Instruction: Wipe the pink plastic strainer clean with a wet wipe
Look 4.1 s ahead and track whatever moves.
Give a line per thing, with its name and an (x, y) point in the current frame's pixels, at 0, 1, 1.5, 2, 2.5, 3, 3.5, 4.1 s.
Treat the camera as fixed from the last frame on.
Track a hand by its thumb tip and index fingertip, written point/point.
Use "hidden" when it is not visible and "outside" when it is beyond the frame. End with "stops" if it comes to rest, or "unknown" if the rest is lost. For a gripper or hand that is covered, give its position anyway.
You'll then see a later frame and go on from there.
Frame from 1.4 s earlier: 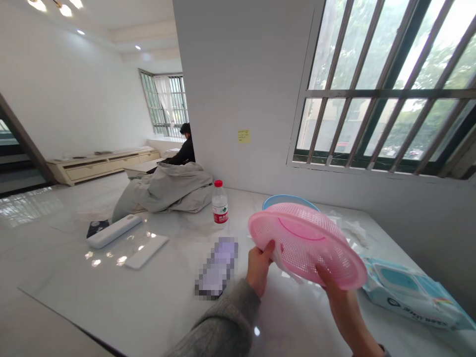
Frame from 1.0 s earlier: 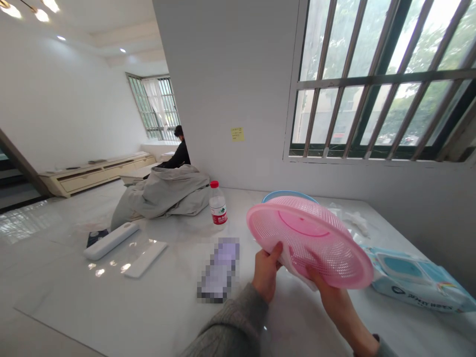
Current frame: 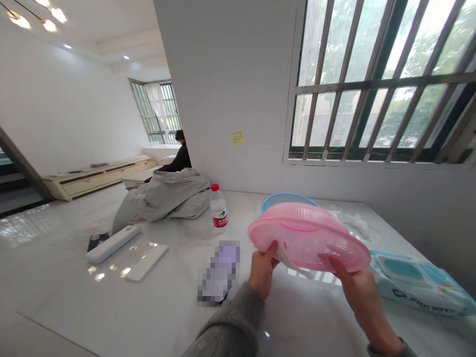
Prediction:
pink plastic strainer: (309, 237) (312, 237) (310, 234) (308, 239) (326, 232) (327, 230) (327, 229) (298, 236)
white wet wipe: (289, 261) (290, 261) (291, 261) (290, 264) (293, 262) (295, 261) (297, 256) (312, 261)
left hand: (277, 240)/(280, 241) (279, 239)/(280, 241) (280, 241)/(281, 242) (282, 245)/(284, 246) (287, 245)/(292, 250) (283, 242)/(282, 247) (293, 257)/(300, 252) (311, 278)/(316, 254)
right hand: (326, 253)/(326, 251) (326, 255)/(325, 248) (321, 256)/(323, 245) (317, 258)/(313, 248) (329, 254)/(332, 241) (330, 253)/(330, 241) (327, 254)/(329, 241) (311, 259)/(308, 252)

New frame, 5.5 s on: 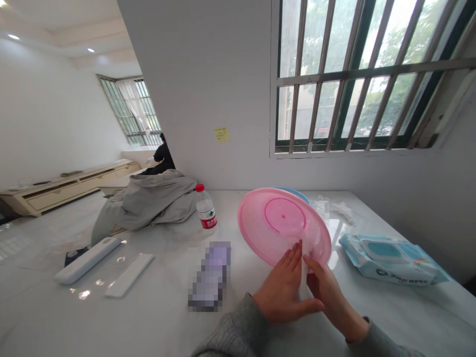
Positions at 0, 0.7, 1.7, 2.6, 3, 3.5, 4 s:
pink plastic strainer: hidden (289, 228) (288, 222) (286, 226) (284, 227) (296, 218) (289, 220)
white wet wipe: (306, 248) (298, 251) (296, 247) (302, 254) (302, 252) (296, 248) (296, 249)
left hand: (327, 313)/(311, 250) (291, 268)/(298, 247) (283, 264)/(296, 244) (305, 287)/(311, 255) (310, 277)/(310, 255) (291, 261)/(297, 247) (296, 265)/(304, 254)

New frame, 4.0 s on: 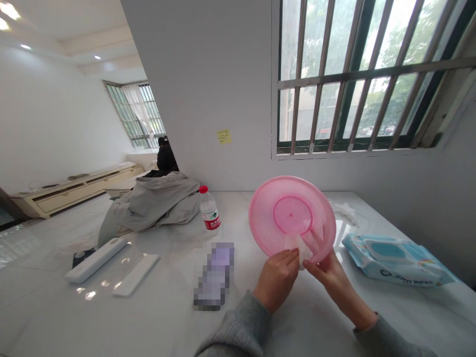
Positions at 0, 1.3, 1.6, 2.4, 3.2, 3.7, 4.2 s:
pink plastic strainer: (292, 220) (294, 222) (290, 226) (283, 235) (279, 246) (290, 236) hidden
white wet wipe: (299, 249) (298, 248) (299, 252) (304, 259) (265, 246) (308, 257) (293, 273)
left hand: (299, 264)/(307, 254) (294, 265)/(303, 257) (291, 267)/(299, 252) (316, 285)/(317, 257) (277, 252)/(267, 228) (309, 272)/(317, 269) (289, 260)/(291, 263)
right hand: (305, 257)/(313, 229) (305, 258)/(326, 226) (307, 256)/(324, 224) (309, 253)/(308, 237) (303, 261)/(307, 232) (316, 250)/(321, 229) unknown

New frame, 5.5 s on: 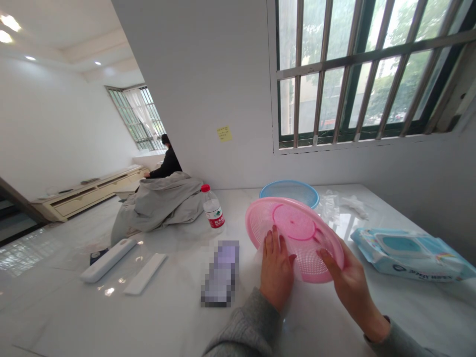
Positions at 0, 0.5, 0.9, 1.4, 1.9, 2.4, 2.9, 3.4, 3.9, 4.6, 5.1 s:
pink plastic strainer: (295, 238) (295, 235) (300, 237) (291, 234) (287, 242) (269, 257) (286, 231) (305, 222) (304, 223) (298, 231) (296, 232)
white wet wipe: (272, 250) (273, 247) (277, 255) (278, 253) (260, 241) (274, 237) (319, 252) (292, 252) (277, 248) (305, 260) (293, 257)
left hand: (287, 254)/(284, 234) (286, 256)/(282, 234) (288, 256)/(284, 233) (296, 259)/(288, 235) (278, 244)/(268, 221) (289, 243)/(277, 217) (317, 274)/(324, 245) (305, 255)/(310, 247) (295, 250)/(296, 235) (298, 264)/(304, 245) (291, 257)/(288, 235)
right hand: (320, 247)/(324, 228) (319, 247)/(325, 228) (328, 247)/(332, 224) (318, 256)/(321, 222) (314, 260)/(315, 225) (298, 272)/(293, 242) (329, 254)/(312, 235) (346, 237)/(337, 219) (342, 237)/(337, 217) (332, 240)/(332, 218) (325, 243)/(323, 224)

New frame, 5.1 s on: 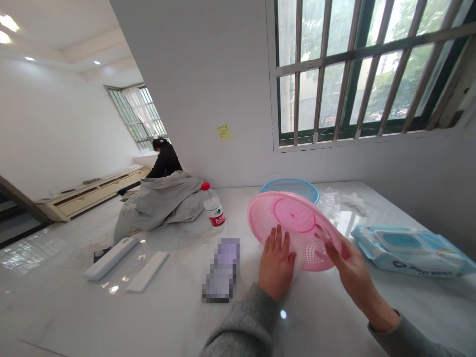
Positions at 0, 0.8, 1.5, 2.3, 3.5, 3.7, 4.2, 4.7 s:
pink plastic strainer: (296, 230) (299, 228) (296, 229) (285, 241) (280, 250) (278, 250) (270, 255) (275, 248)
white wet wipe: (293, 255) (295, 254) (297, 254) (261, 237) (267, 233) (267, 234) (268, 233) (303, 244)
left hand: (291, 254)/(289, 233) (294, 255)/(292, 240) (299, 260)/(294, 240) (277, 241)/(266, 219) (281, 238)/(271, 217) (282, 240)/(270, 217) (285, 238)/(270, 215) (297, 252)/(302, 229)
right hand: (325, 241)/(323, 222) (325, 237)/(324, 223) (313, 252)/(329, 220) (307, 267)/(315, 229) (302, 270)/(306, 235) (300, 271)/(302, 239) (293, 282)/(294, 243) (303, 277)/(301, 241)

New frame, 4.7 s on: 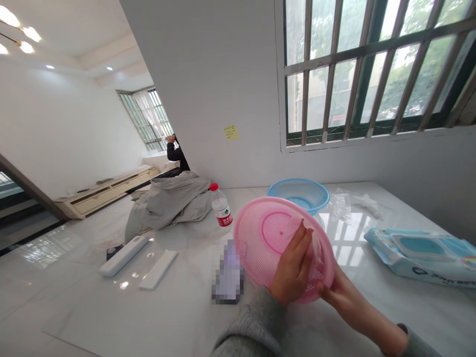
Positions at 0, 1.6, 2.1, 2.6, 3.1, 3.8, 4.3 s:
pink plastic strainer: (284, 249) (312, 233) (309, 236) (307, 236) (301, 238) (296, 243) (291, 249)
white wet wipe: (314, 246) (329, 268) (294, 244) (306, 248) (292, 244) (278, 241) (275, 235)
left hand: (308, 254)/(313, 231) (334, 282)/(332, 251) (303, 258)/(296, 235) (309, 266)/(306, 241) (301, 258)/(288, 228) (298, 253)/(283, 219) (299, 251)/(279, 216)
right hand: (315, 280)/(311, 243) (350, 242)/(334, 228) (347, 244)/(339, 222) (344, 243)/(339, 222) (331, 253)/(331, 227) (322, 261)/(327, 229) (318, 266)/(321, 231)

